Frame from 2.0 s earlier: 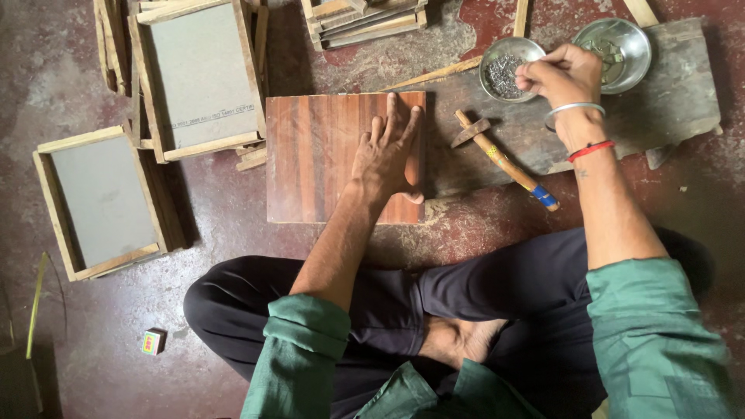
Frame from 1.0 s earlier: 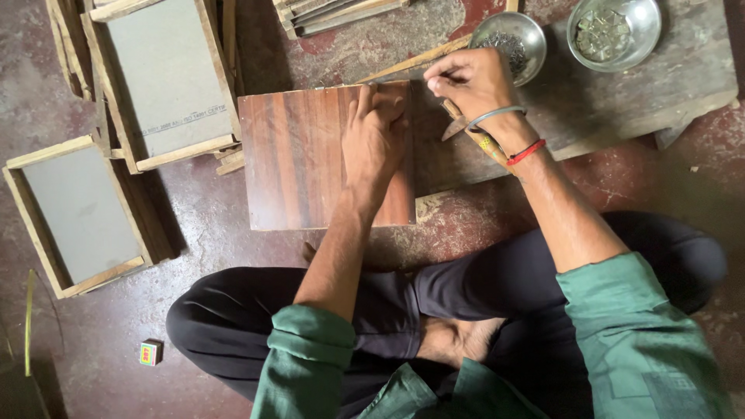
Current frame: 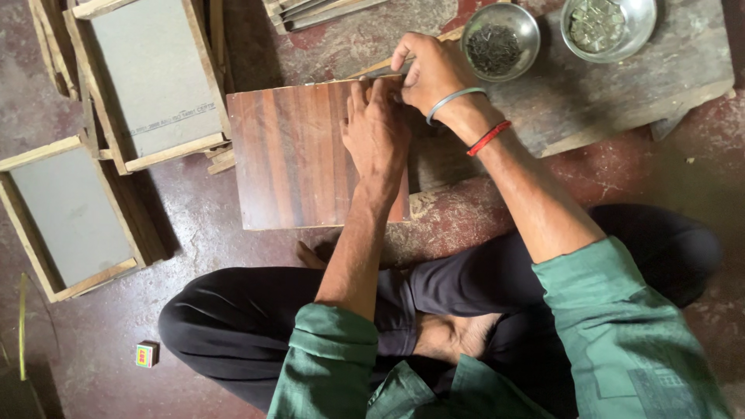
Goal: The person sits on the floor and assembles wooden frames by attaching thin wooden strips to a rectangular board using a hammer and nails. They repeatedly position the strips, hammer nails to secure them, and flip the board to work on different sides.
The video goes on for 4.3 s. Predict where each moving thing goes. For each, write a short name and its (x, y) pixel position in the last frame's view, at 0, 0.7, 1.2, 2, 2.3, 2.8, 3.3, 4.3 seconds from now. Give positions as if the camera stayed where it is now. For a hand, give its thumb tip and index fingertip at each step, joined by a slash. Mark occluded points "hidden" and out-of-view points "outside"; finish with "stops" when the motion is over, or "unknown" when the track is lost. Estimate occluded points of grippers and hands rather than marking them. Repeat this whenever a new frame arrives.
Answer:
wooden-handled hammer with blue tape: (501, 144) (501, 144) (501, 144) (501, 144) (501, 144) (496, 140) (467, 107) (432, 99)
left hand: (392, 105)/(385, 83) (393, 95)/(394, 93) (402, 96)/(398, 88) (402, 95)/(398, 86) (403, 96)/(397, 86) (408, 99)/(398, 91) (409, 103)/(394, 93) (409, 104)/(402, 91)
right hand: (398, 93)/(399, 68) (419, 93)/(422, 81) (423, 109)/(418, 87) (421, 110)/(412, 89) (420, 110)/(416, 91) (471, 128)/(482, 94) (464, 103)/(459, 80) (428, 90)/(419, 59)

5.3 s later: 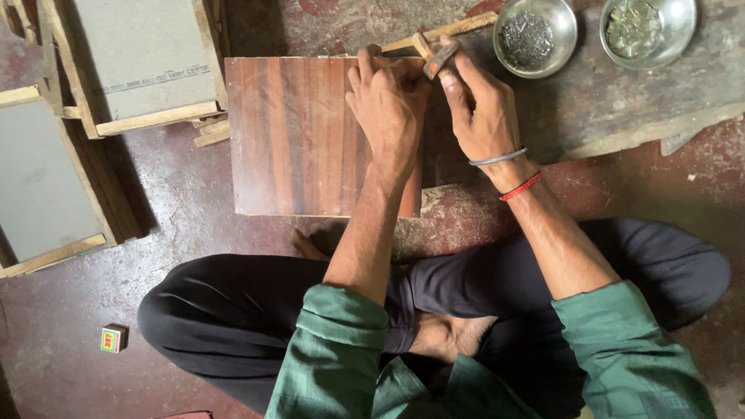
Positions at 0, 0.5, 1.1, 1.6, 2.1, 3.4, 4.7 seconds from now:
wooden-handled hammer with blue tape: (463, 88) (469, 78) (471, 72) (479, 79) (498, 102) (470, 69) (492, 58)
left hand: (420, 80)/(413, 71) (418, 80)/(415, 81) (416, 78)/(413, 78) (417, 73)/(416, 70) (415, 84)/(407, 69) (414, 169)/(403, 87) (416, 169)/(403, 87)
right hand: (445, 72)/(446, 32) (447, 65)/(442, 37) (451, 62)/(450, 30) (470, 64)/(475, 26) (482, 90)/(491, 55) (454, 79)/(460, 47) (475, 71)/(475, 35)

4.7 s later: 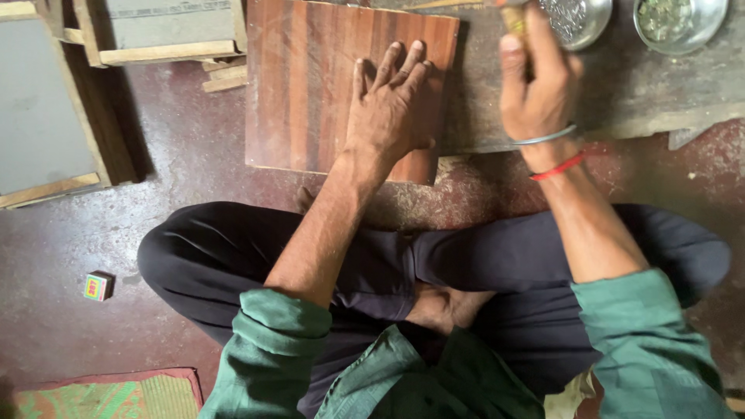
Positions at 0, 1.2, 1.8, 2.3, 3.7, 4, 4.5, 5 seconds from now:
wooden-handled hammer with blue tape: (524, 41) (518, 39) (521, 54) (540, 117) (491, 46) (488, 57) (486, 54) (509, 44)
left hand: (428, 150)/(427, 63) (423, 145)/(425, 60) (424, 148)/(427, 62) (430, 137)/(431, 57) (455, 150)/(426, 62) stops
right hand: (510, 48)/(514, 11) (509, 43)/(513, 3) (513, 56)/(517, 27) (538, 108)/(525, 99) (498, 53)/(494, 42) (496, 55)/(491, 40) (493, 54)/(489, 32) (498, 50)/(499, 29)

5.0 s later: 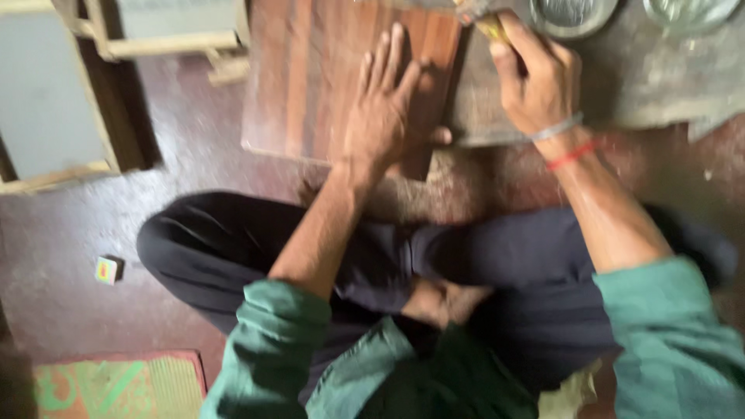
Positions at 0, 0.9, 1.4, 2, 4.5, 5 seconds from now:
striped reddish-brown wooden board: (347, 81) (347, 81) (347, 81) (352, 84) (357, 64) (357, 64)
wooden-handled hammer with blue tape: (504, 41) (520, 72) (550, 108) stops
left hand: (450, 147)/(420, 62) (445, 147)/(411, 64) (355, 159)/(335, 142) (408, 174)/(409, 180) (447, 135)/(429, 84) (427, 158)/(439, 94)
right hand: (488, 48)/(490, 27) (524, 83)/(536, 57) (496, 151)/(495, 148) (441, 164)/(430, 172) unknown

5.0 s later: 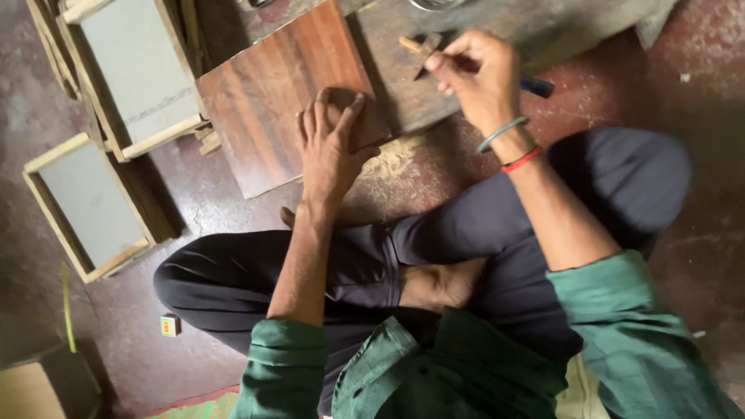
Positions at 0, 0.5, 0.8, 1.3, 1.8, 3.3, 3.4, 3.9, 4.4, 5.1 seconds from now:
left hand: (377, 158)/(359, 99) (378, 135)/(359, 96) (376, 136)/(369, 106) (369, 134)/(377, 120) (362, 131)/(362, 113) (358, 137)/(360, 127) (358, 134)/(360, 126) (368, 123)/(363, 115) (365, 124)/(361, 113) (249, 185)/(246, 179)
right hand: (438, 56)/(443, 60) (415, 115)/(414, 110) (399, 119)/(395, 111) (386, 125)/(388, 112) (400, 127)/(400, 114) (380, 122)/(368, 115) (381, 122)/(369, 117) (380, 132)/(381, 115) (380, 126)/(388, 112) (391, 140)/(393, 121)

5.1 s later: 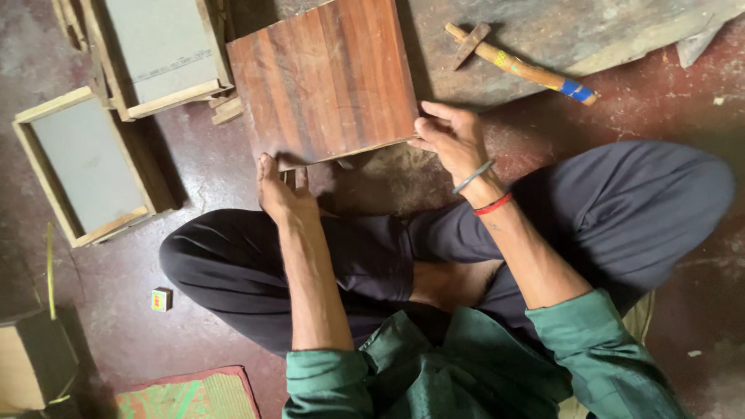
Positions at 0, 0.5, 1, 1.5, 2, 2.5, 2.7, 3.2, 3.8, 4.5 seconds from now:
striped reddish-brown wooden board: (324, 79) (340, 63) (336, 64) (343, 63) (341, 61) (339, 63) (343, 63) (345, 65) (345, 63) (355, 63)
left hand: (266, 158)/(261, 152) (276, 135)/(276, 131) (280, 141)/(281, 137) (289, 145)/(290, 141) (292, 143)/(290, 138) (276, 140)/(276, 133) (281, 144)/(278, 136) (283, 143)/(282, 136) (286, 142)/(283, 134) (293, 141)/(288, 133)
right hand: (422, 122)/(425, 103) (434, 106)/(434, 88) (430, 109)/(434, 91) (438, 106)/(440, 90) (441, 97)/(446, 83) (439, 104)/(443, 85) (441, 101)/(443, 84) (441, 107)/(444, 87) (443, 104)/(445, 91) (453, 112)/(457, 97)

